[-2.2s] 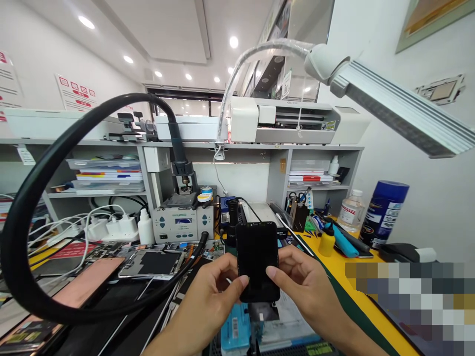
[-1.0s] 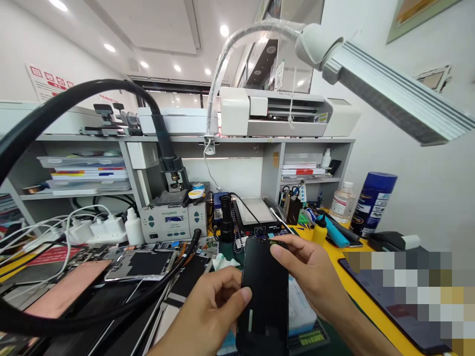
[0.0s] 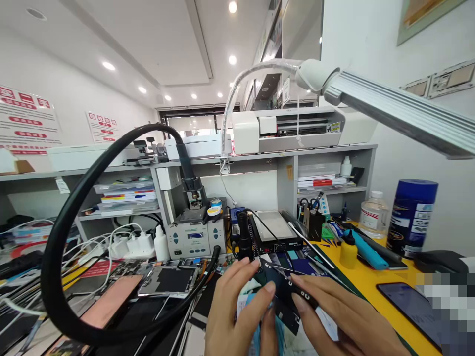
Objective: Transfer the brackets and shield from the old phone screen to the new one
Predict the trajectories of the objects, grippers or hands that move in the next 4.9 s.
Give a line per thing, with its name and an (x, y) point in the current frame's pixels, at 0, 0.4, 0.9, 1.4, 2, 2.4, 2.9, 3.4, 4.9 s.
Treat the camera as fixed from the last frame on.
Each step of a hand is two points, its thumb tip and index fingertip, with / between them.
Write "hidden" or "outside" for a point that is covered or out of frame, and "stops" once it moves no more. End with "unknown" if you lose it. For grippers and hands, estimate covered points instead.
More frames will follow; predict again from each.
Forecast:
black phone screen with flex cables: (285, 295) (284, 298) (280, 299) (284, 297) (288, 308) (291, 308) (286, 307) (257, 271) (241, 266)
left hand: (251, 301)/(270, 285) (254, 300)/(273, 281) (251, 302)/(273, 283) (255, 293)/(246, 264) (278, 295)/(278, 300) (276, 301)/(276, 318) (272, 316)/(304, 311) (251, 277)/(272, 277) (258, 281)/(230, 253)

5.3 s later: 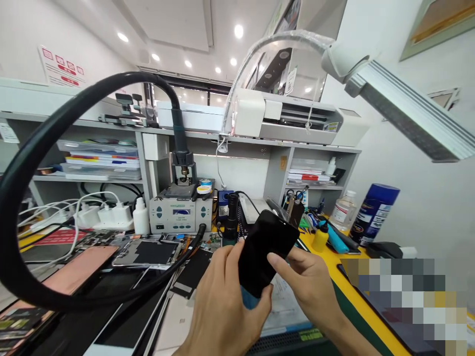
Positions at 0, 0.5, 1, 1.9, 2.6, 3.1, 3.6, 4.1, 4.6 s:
black phone screen with flex cables: (266, 252) (266, 253) (248, 243) (267, 263) (248, 252) (252, 253) (257, 258) (261, 262) (261, 261)
left hand: (262, 280)/(245, 240) (263, 280)/(248, 240) (240, 247)/(254, 243) (253, 254)/(273, 259) (236, 240)/(256, 241) (256, 300)/(263, 243) (265, 280)/(266, 244) (268, 285)/(269, 244) (262, 281)/(264, 246)
right hand: (269, 256)/(263, 255) (272, 255)/(269, 267) (284, 244)/(273, 234) (270, 262)/(269, 266) (254, 287)/(250, 262) (266, 280)/(256, 259) (267, 265)/(264, 240) (269, 276)/(259, 265) (273, 273)/(264, 270)

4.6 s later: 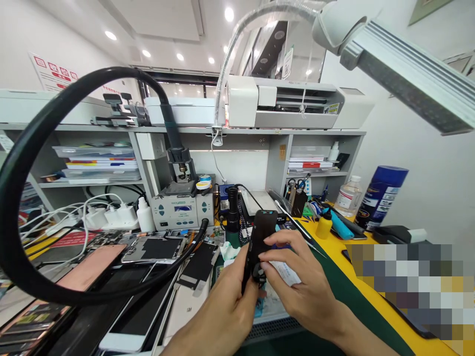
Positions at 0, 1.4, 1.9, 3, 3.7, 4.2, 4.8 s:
black phone screen with flex cables: (259, 251) (253, 248) (254, 250) (259, 270) (263, 280) (263, 272) (265, 267)
left hand: (260, 271)/(263, 236) (260, 265)/(270, 243) (261, 266)/(270, 245) (264, 291)/(273, 256) (259, 282)/(276, 266) (254, 264)/(270, 254) (258, 269)/(275, 252)
right hand: (271, 262)/(262, 260) (265, 275)/(252, 258) (270, 275)/(254, 256) (268, 277)/(257, 275) (261, 265)/(253, 252) (277, 276)/(264, 265) (275, 267)/(265, 268)

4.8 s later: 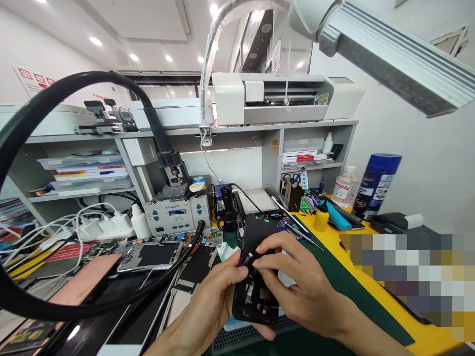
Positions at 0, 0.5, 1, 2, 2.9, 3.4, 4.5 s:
black phone screen with flex cables: (258, 267) (257, 271) (259, 278) (256, 274) (250, 259) (257, 261) (252, 255)
left hand: (250, 269)/(267, 251) (251, 287)/(267, 255) (250, 285)/(272, 268) (246, 265)/(244, 261) (252, 270)/(259, 243) (263, 288)/(268, 249) (254, 269)/(258, 247)
right hand: (268, 266)/(256, 268) (264, 274)/(256, 273) (258, 261)/(256, 266) (266, 266)/(261, 270) (272, 254)/(262, 256) (273, 249)/(261, 250) (260, 261)/(254, 259)

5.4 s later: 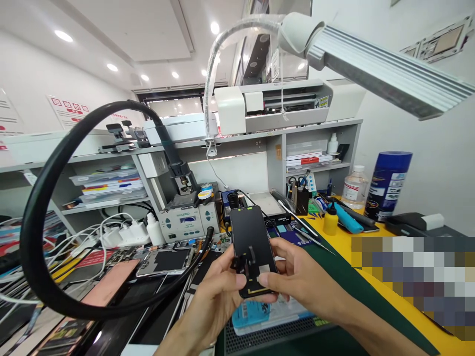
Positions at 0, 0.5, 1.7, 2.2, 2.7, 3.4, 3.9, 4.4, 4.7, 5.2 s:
black phone screen with flex cables: (253, 250) (254, 250) (257, 256) stops
left hand: (250, 279)/(259, 241) (253, 261)/(260, 247) (259, 269)/(266, 252) (242, 273)/(259, 243) (259, 274)/(266, 248) (257, 275)/(267, 249) (261, 274)/(269, 252) (259, 274)/(268, 256) (259, 288)/(268, 251) (252, 276)/(264, 249)
right hand: (259, 276)/(254, 252) (259, 278)/(254, 255) (257, 264)/(252, 257) (259, 261)/(254, 259) (257, 269)/(251, 257) (257, 265)/(250, 255) stops

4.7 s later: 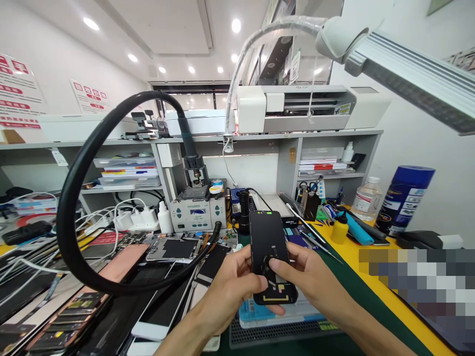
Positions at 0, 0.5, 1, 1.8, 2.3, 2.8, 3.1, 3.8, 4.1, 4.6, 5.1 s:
black phone screen with flex cables: (271, 255) (272, 255) (273, 256) (273, 255) (280, 242) (268, 234) (261, 230) (258, 225) (266, 236) stops
left hand: (273, 284)/(283, 249) (266, 271)/(279, 248) (266, 272)/(278, 244) (263, 279)/(273, 237) (266, 260)/(274, 244) (261, 247)/(264, 247) (255, 242)/(257, 245) (256, 245)/(256, 243) (257, 248)/(261, 251) (273, 265)/(266, 257) (275, 263)/(270, 259)
right hand: (272, 260)/(263, 256) (273, 261)/(264, 257) (274, 260)/(266, 256) (274, 258)/(268, 258) (280, 245)/(278, 248) (280, 258)/(269, 259) (294, 243)/(272, 253) (288, 280)/(273, 253) (277, 260)/(282, 270) (277, 270)/(281, 279) (279, 272)/(281, 281)

